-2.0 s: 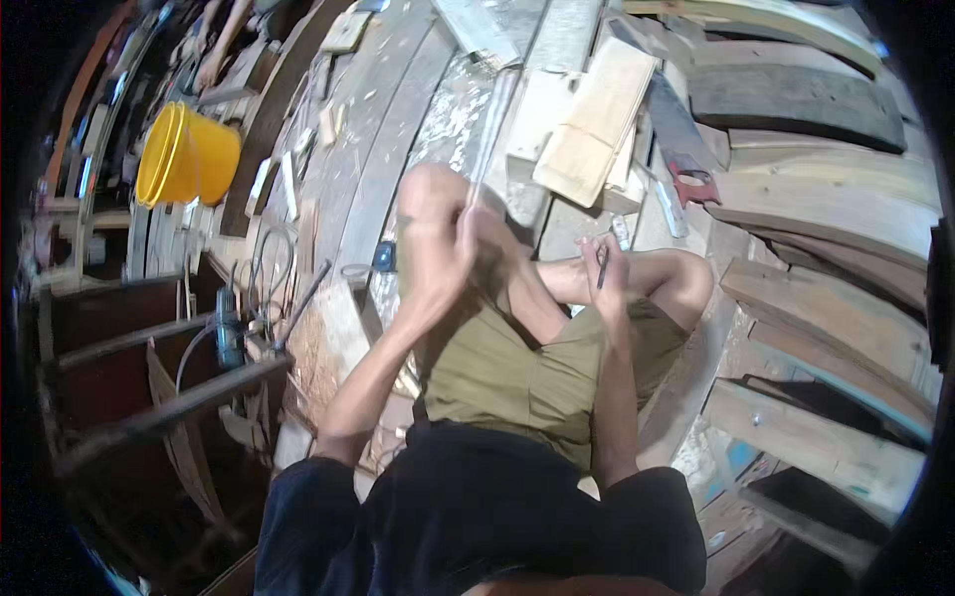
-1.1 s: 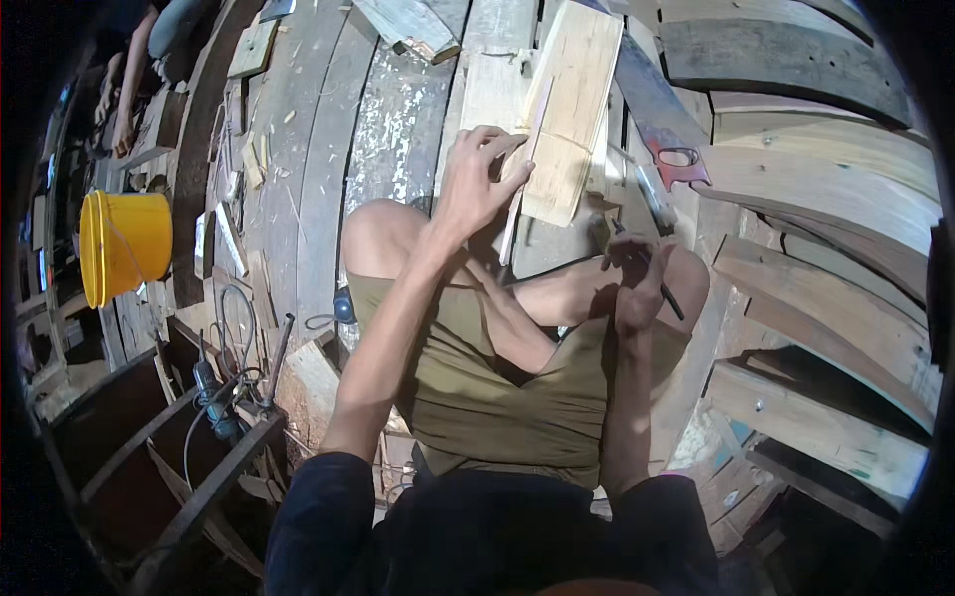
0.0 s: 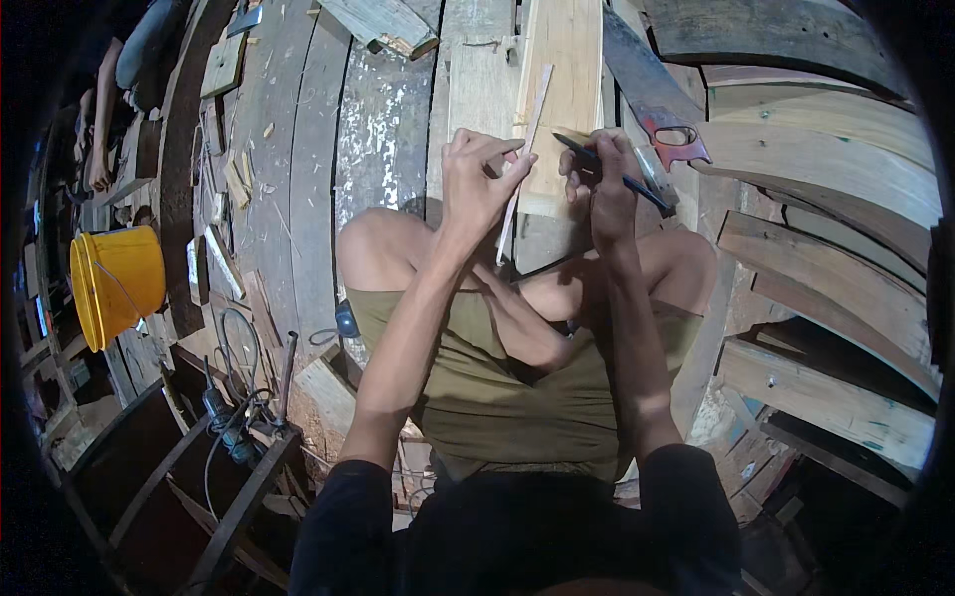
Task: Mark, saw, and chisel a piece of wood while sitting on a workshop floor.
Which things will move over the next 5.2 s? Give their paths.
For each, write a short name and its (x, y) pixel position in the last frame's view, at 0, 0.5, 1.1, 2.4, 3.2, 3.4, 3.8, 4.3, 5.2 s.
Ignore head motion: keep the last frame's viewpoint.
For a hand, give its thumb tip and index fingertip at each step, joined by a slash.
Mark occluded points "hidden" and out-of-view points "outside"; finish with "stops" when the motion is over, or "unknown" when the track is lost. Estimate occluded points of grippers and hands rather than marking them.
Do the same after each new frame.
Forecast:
thin pale straightedge strip: (522, 164) (531, 164) stops
dark blue pen: (612, 171) (608, 159) (657, 163) (625, 160) (593, 194) (595, 192) (598, 193) (630, 151) (604, 151)
left hand: (532, 163)/(520, 144) (539, 163)/(525, 137) (550, 188)/(552, 136) (556, 183)/(546, 122) (539, 180)/(534, 121) (542, 176)/(536, 123) (551, 174)/(534, 123) (536, 173)/(535, 119) (540, 173)/(541, 122)
right hand: (606, 133)/(588, 145) (587, 122)/(586, 138) (653, 129)/(640, 144) (618, 128)/(608, 142) (574, 147)/(557, 166) (576, 144)/(555, 164) (576, 147)/(558, 168) (613, 111)/(591, 118) (570, 124)/(586, 147)

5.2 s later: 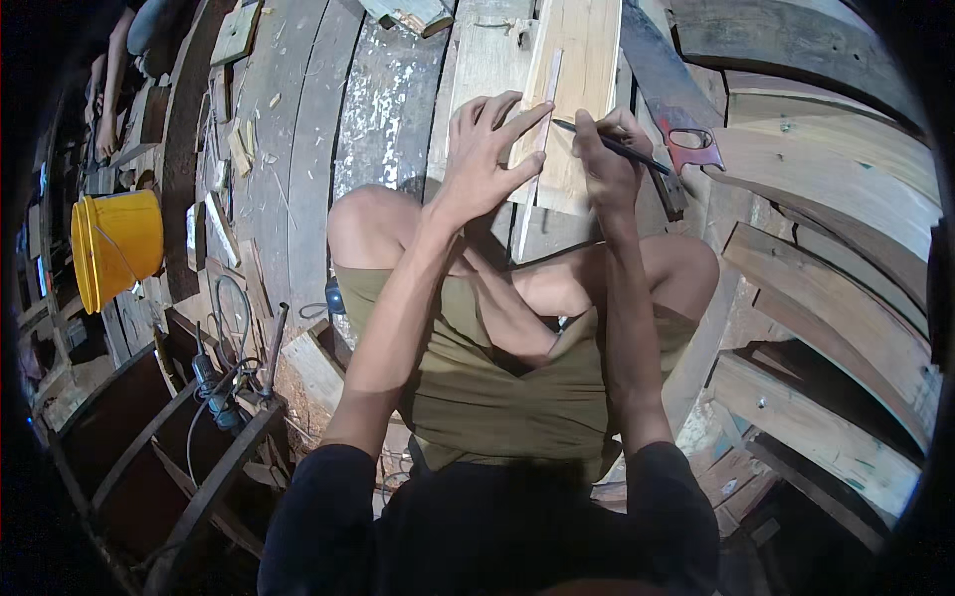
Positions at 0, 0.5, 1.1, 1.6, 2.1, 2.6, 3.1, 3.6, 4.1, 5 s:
dark blue pen: (612, 145) (605, 141) (602, 137) (601, 138) (603, 140) (601, 148) (609, 157) (619, 155) (615, 143) (676, 182)
right hand: (578, 114)/(593, 139) (574, 111)/(588, 134) (571, 113)/(581, 134) (573, 111)/(583, 136) (566, 122)/(581, 141) (565, 132)/(581, 151) (569, 141)/(593, 159) (588, 129)/(604, 150) (587, 109)/(600, 135) (673, 138)/(653, 149)

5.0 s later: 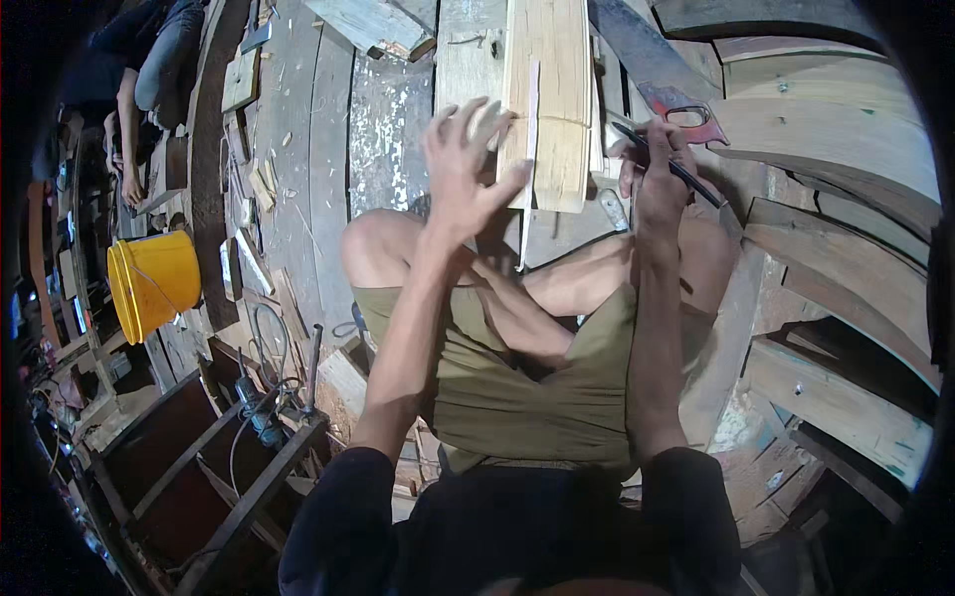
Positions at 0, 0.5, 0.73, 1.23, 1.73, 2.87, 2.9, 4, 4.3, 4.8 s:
thin pale straightedge strip: (531, 161) (534, 162) (554, 162) (535, 165) (562, 169) (562, 169) (562, 169) (556, 173) stops
left hand: (526, 169)/(507, 119) (533, 173)/(528, 159) (555, 176)/(542, 155) (539, 175)/(527, 156) (562, 178)/(546, 157) (562, 182)/(548, 157) (562, 182)/(547, 157) (552, 180)/(556, 116) stops
right hand: (655, 119)/(639, 133) (652, 122)/(622, 135) (657, 121)/(626, 136) (658, 122)/(630, 136) (650, 122)/(624, 137) (646, 122)/(620, 138) (645, 122)/(619, 138) (641, 117)/(634, 132) (632, 118)/(624, 131) (631, 118)/(625, 128)

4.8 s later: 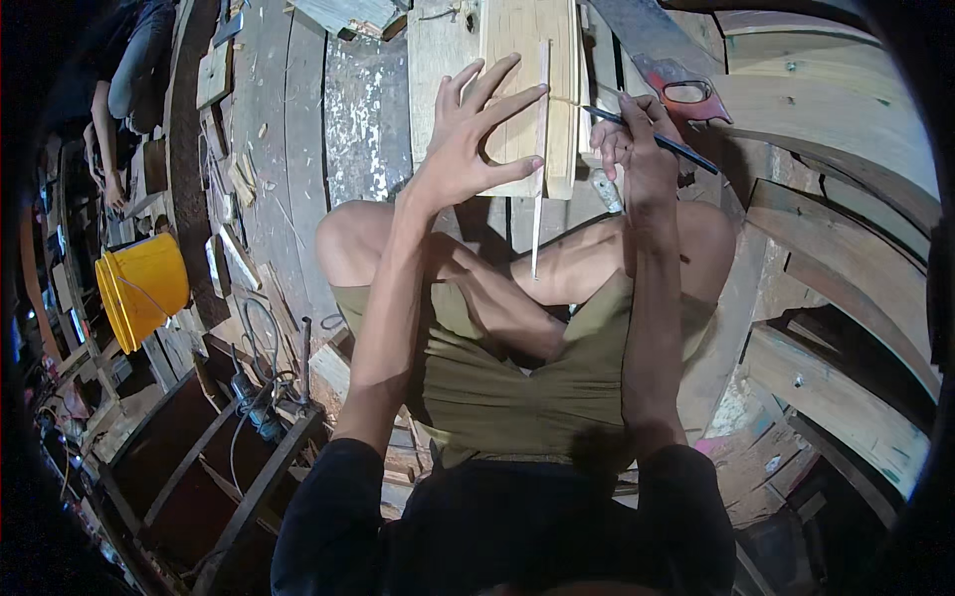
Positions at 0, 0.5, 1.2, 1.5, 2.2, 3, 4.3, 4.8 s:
thin pale straightedge strip: (540, 155) (541, 155) (486, 140) (536, 161) (538, 160) (551, 162) (550, 164) (557, 169)
dark blue pen: (651, 139) (655, 138) (666, 140) (665, 140) (663, 140) (657, 138) (589, 157) (592, 161)
left hand: (539, 166)/(545, 96) (543, 167)/(519, 80) (502, 198)/(505, 203) (546, 216)/(529, 223) (541, 211)/(530, 204) (546, 162)/(521, 106) (540, 156)/(511, 90) outside
right hand: (624, 94)/(618, 105) (629, 94)/(622, 105) (642, 97)/(635, 111) (641, 98)/(633, 112) (637, 96)/(631, 109) (630, 95)/(627, 112) (549, 129)/(583, 143) (558, 133)/(590, 152)

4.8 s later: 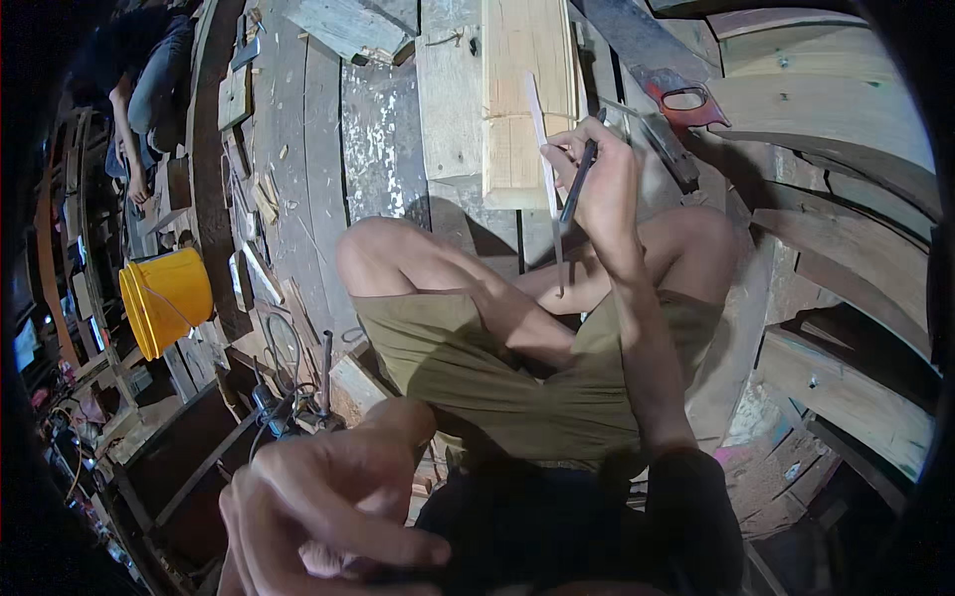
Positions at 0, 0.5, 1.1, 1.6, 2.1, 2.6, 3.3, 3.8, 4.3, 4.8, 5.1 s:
thin pale straightedge strip: (549, 182) (541, 179) (536, 179) (538, 179) (529, 178) (528, 180) (542, 179) (556, 177) stops
dark blue pen: (582, 171) (590, 161) (586, 164) (596, 162) (587, 164) (587, 164) (567, 173) (603, 170) (649, 163) (656, 159) (672, 149)
left hand: outside (544, 175)/(521, 122) (538, 171)/(522, 118) (550, 207)/(549, 123) (536, 206)/(543, 119) (529, 195)/(532, 116) (531, 228)/(513, 137) (544, 188)/(520, 126) (569, 200)/(555, 121) stops
right hand: (549, 147)/(580, 162) (545, 148)/(581, 156) (542, 150)/(574, 153) (545, 151)/(579, 151) (534, 154)/(572, 150) (538, 151)/(571, 151) (544, 153)/(566, 152) (565, 152)/(593, 161) (602, 131)/(625, 148) (612, 121)/(632, 147) (658, 97)/(612, 123)

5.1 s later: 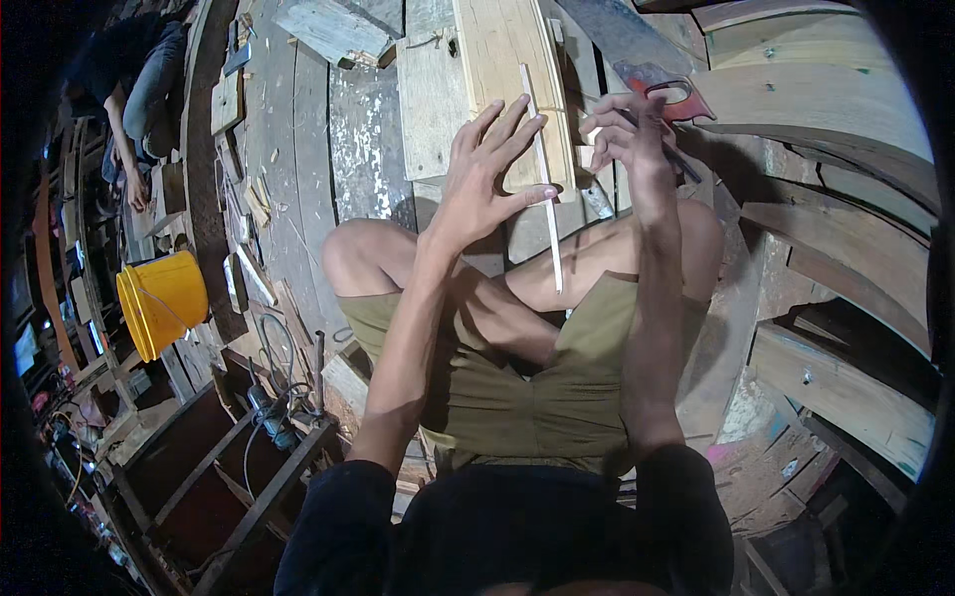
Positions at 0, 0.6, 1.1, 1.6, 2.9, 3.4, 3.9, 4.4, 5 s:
thin pale straightedge strip: (545, 174) (545, 175) (545, 175) (544, 174) (545, 178) (545, 174) (571, 207) (572, 212) (586, 212)
dark blue pen: (661, 146) (609, 120) (605, 120) (599, 119) (604, 150) (625, 156) (665, 148) (661, 141) (671, 146)
left hand: (554, 196)/(538, 119) (552, 195)/(532, 115) (553, 198)/(533, 112) (551, 197)/(533, 113) (552, 196)/(533, 114) (552, 196)/(531, 114) (569, 254)/(552, 222) (557, 230)/(538, 218) (546, 229)/(552, 226)
right hand: (646, 93)/(600, 121) (578, 90)/(576, 110) (570, 93)/(574, 113) (563, 93)/(572, 114) (563, 140)/(582, 155) (573, 155)/(585, 167) (618, 100)/(598, 139) (633, 97)/(609, 116) (638, 94)/(619, 127)

